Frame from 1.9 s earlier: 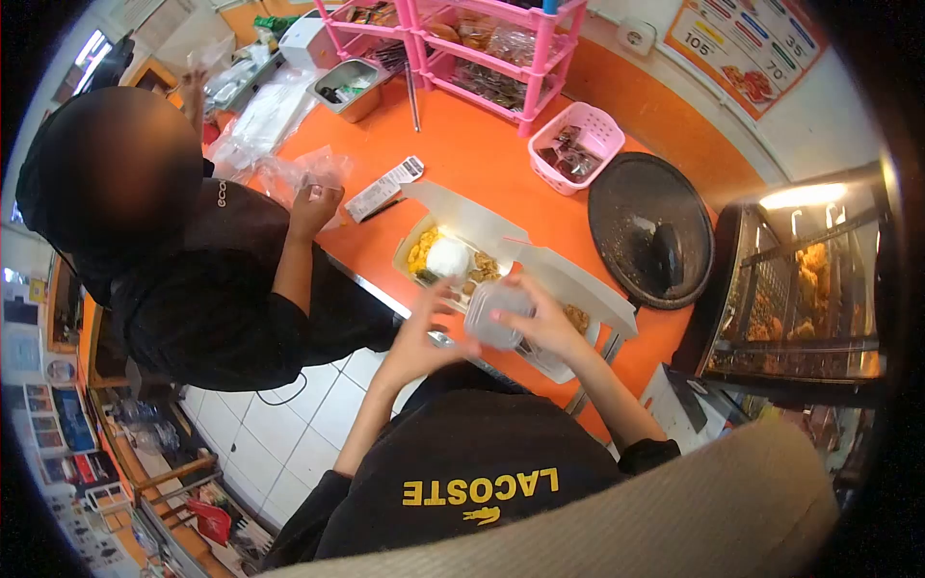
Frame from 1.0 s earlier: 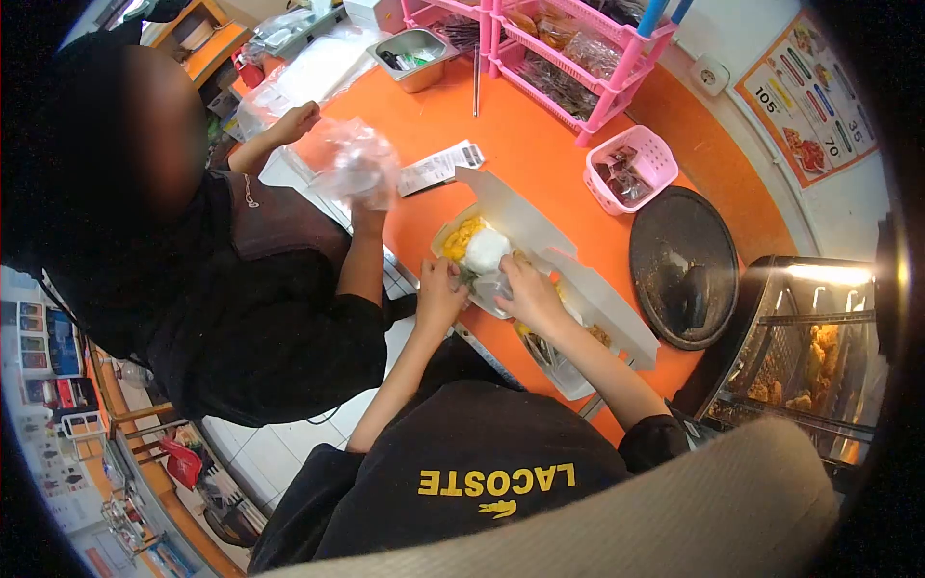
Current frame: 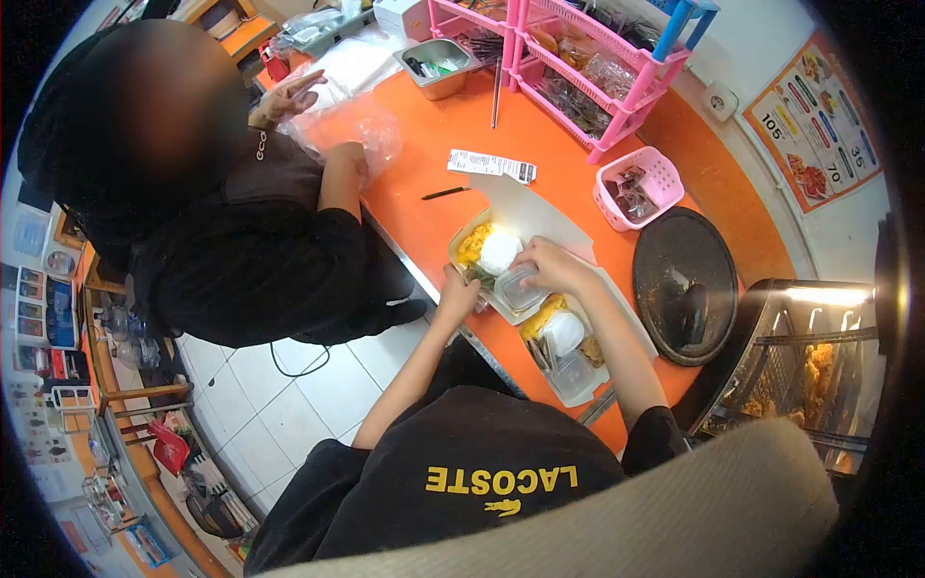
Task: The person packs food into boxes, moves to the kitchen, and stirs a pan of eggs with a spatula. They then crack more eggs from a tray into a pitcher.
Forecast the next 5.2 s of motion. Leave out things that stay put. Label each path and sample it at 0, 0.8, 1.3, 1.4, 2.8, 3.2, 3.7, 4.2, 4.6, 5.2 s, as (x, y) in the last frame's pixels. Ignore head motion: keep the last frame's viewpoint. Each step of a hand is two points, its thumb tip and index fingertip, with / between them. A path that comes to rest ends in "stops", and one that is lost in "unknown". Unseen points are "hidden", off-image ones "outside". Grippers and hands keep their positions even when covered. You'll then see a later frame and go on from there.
small clear plastic lidded container: (519, 288) (522, 282) (637, 314) (644, 326) (634, 319) (622, 309) (564, 329) (562, 335) (519, 296) (512, 293)
left hand: (474, 280)/(456, 270) (496, 288)/(486, 292) (497, 295)/(479, 299) (510, 290)/(490, 291) (513, 378)/(497, 378) (518, 372)/(505, 377) (494, 317)/(496, 316) (497, 318)/(486, 315) (480, 284)/(469, 286) (480, 281)/(485, 276)
right hand: (525, 283)/(516, 266) (520, 307)/(522, 259) (607, 342)/(640, 292) (611, 352)/(644, 302) (603, 348)/(637, 286) (594, 341)/(626, 279) (552, 360)/(573, 303) (556, 369)/(573, 322) (512, 319)/(527, 273) (522, 301)/(515, 273)

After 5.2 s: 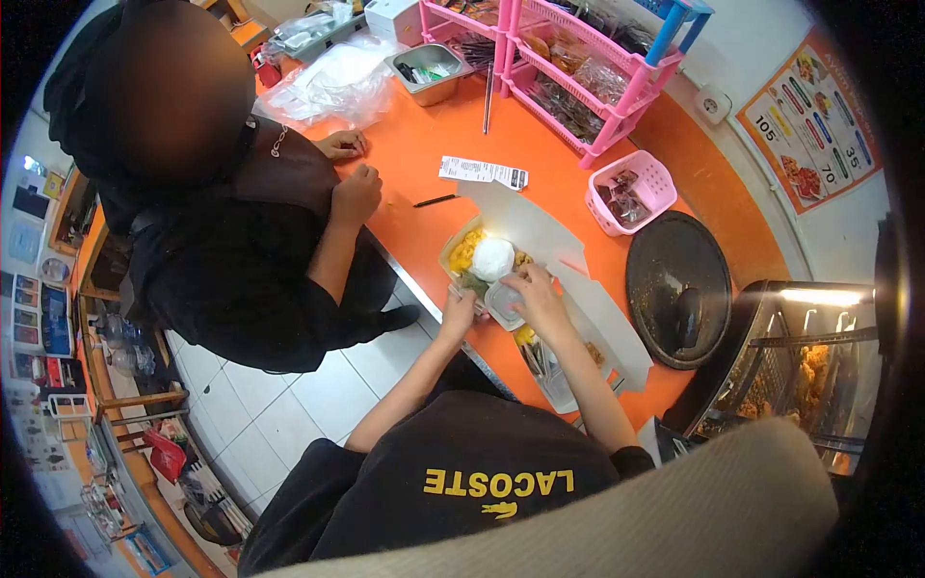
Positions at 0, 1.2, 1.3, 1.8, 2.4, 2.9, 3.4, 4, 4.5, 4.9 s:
small clear plastic lidded container: (504, 302) (462, 256) (462, 256) (462, 256) (462, 256) hidden hidden hidden hidden hidden
paper meal box with rice and fried chicken: (561, 364) (576, 359) (576, 359) (573, 352) (575, 350) (609, 367) (583, 361) (585, 365) (580, 357) (566, 354)
paper meal box with rice and chicken pieces: (488, 269) (398, 206) stops
left hand: (472, 289)/(477, 284) (524, 342)/(525, 327) (523, 338)/(523, 324) (528, 339)/(521, 324) (568, 346)/(570, 339) (588, 303)/(594, 275) (541, 342)/(550, 319) (571, 314)/(551, 307) (561, 352)/(548, 307) (538, 369)/(567, 347)
right hand: (515, 309)/(507, 281) (590, 400)/(596, 388) (600, 399)/(599, 389) (603, 368)/(602, 369) (602, 370)/(604, 370) (645, 359)/(683, 341) (598, 391)/(615, 361) (611, 373)/(619, 351) (602, 355)/(614, 350) (584, 364)/(617, 342)

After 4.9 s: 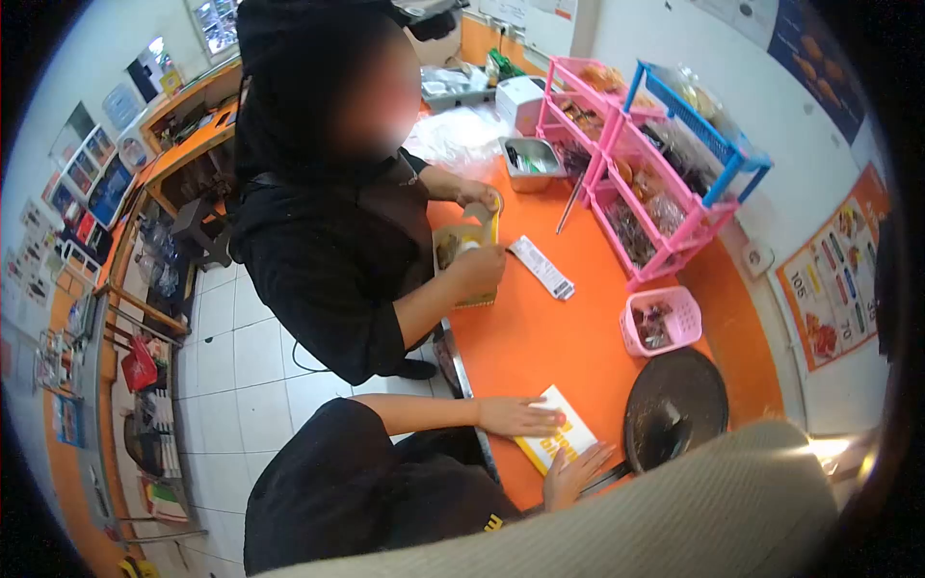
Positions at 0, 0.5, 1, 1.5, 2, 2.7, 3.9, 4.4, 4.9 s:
paper meal box with rice and fried chicken: (555, 432) (557, 432) (562, 430) (559, 431) (542, 356) (479, 360) hidden hidden hidden
left hand: (525, 441)/(557, 429) (522, 446)/(550, 439) (533, 433)/(557, 433) (526, 438)/(551, 436) (443, 417)/(454, 403) (298, 482)/(301, 476) outside outside unknown
right hand: (566, 451)/(603, 442) (544, 474)/(556, 448) (555, 468)/(559, 448) (552, 474)/(560, 452) (532, 386)/(554, 357) (371, 423)/(388, 401) (201, 569)/(200, 568) outside outside

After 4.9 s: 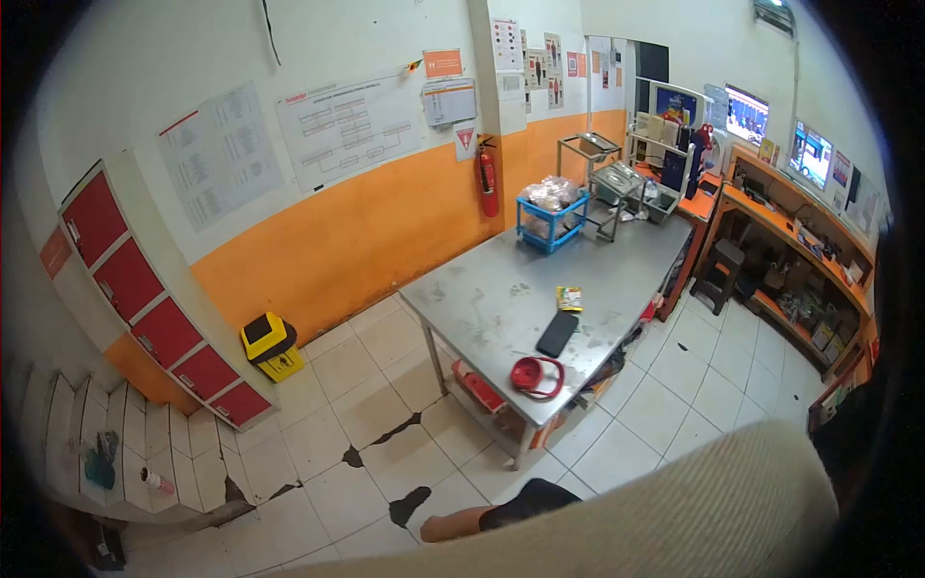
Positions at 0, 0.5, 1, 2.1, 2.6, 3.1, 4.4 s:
left hand: (357, 537)/(371, 538) (263, 577)/(274, 576) outside unknown
right hand: (424, 542)/(423, 536) (337, 557)/(338, 552) (238, 552)/(241, 550) unknown

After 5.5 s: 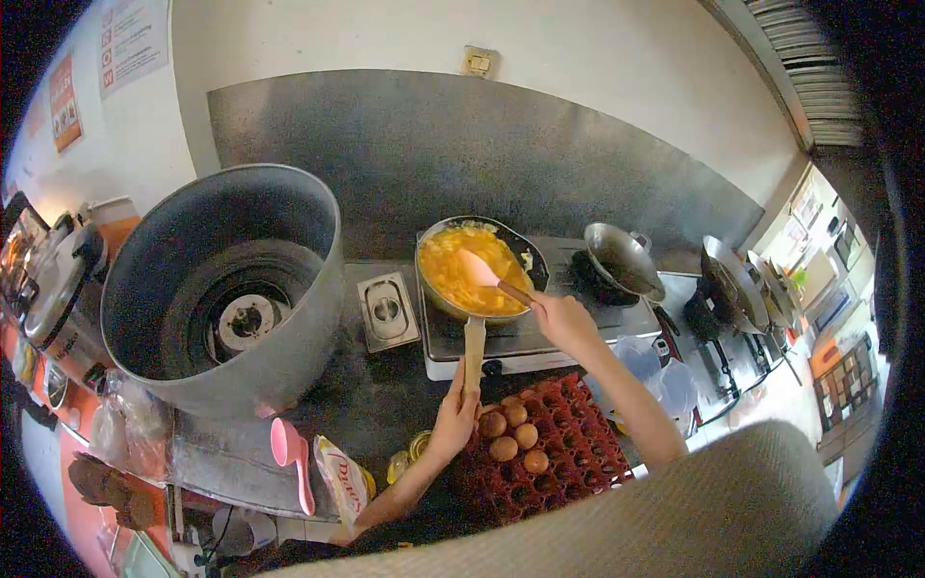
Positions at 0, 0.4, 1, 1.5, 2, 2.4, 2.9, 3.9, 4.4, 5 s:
pink spatula with wooden handle: (494, 280) (480, 284) (528, 252) (506, 280) (497, 293) (528, 251) (536, 306) (534, 261) (501, 232) (478, 265)
right hand: (535, 307)/(534, 301) (520, 305)/(518, 297) (561, 259)/(559, 255) (550, 286)/(545, 285) (542, 304)/(535, 292) (571, 265)/(567, 257) (568, 311)/(571, 316) (574, 280)/(573, 275) (544, 242)/(546, 235) (526, 261)/(523, 249)

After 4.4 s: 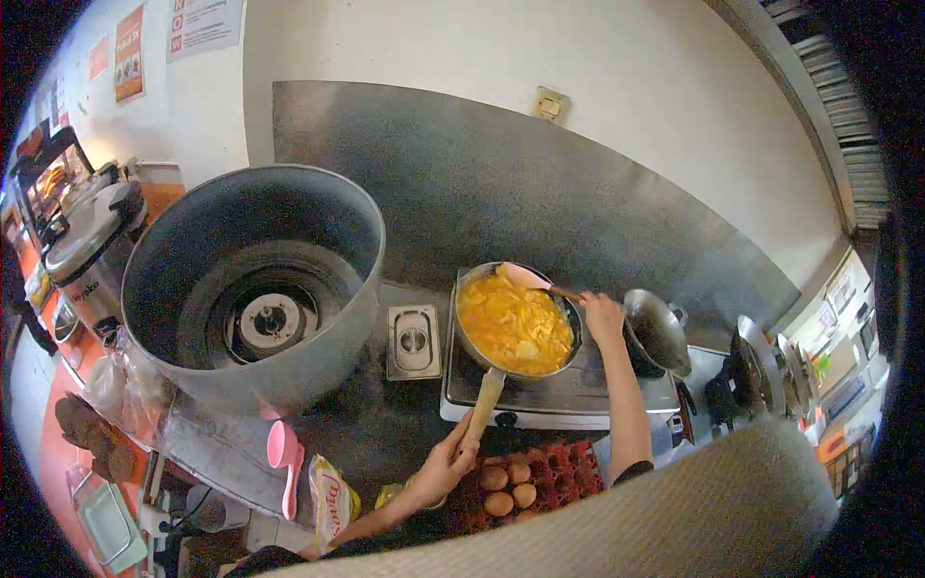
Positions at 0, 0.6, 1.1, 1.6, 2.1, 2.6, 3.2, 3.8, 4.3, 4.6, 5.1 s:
pink spatula with wooden handle: (543, 285) (515, 316) (536, 275) (582, 347) (534, 320) (514, 362) (585, 328) (530, 339) (534, 338) (585, 321) (541, 333)
right hand: (584, 303)/(587, 296) (564, 321)/(563, 308) (581, 268)/(583, 268) (598, 348)/(615, 337) (567, 322)/(578, 325) (550, 387)/(555, 379) (609, 356)/(616, 355) (563, 362)/(566, 364) (565, 368)/(575, 367) (612, 348)/(620, 348) (564, 347)/(563, 340)

